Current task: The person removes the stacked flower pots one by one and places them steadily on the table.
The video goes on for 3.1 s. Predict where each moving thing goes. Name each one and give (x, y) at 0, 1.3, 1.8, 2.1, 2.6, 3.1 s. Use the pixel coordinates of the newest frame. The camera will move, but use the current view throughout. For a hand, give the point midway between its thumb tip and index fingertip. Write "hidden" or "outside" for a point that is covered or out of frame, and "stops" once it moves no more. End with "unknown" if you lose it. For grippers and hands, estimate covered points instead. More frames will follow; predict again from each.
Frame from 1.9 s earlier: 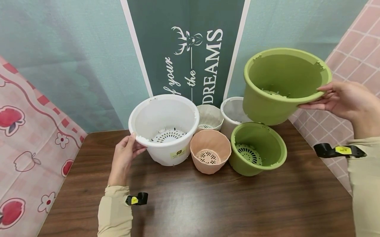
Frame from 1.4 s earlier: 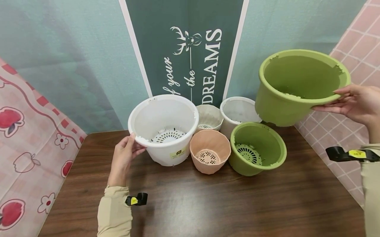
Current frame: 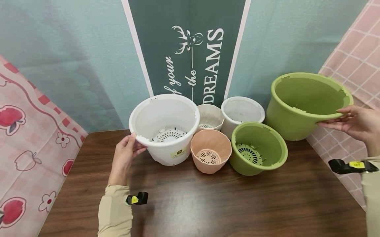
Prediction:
large green flower pot: (307, 105) (294, 119) stops
right hand: (344, 108) (322, 127) (321, 130) (321, 131) (322, 132) (320, 136)

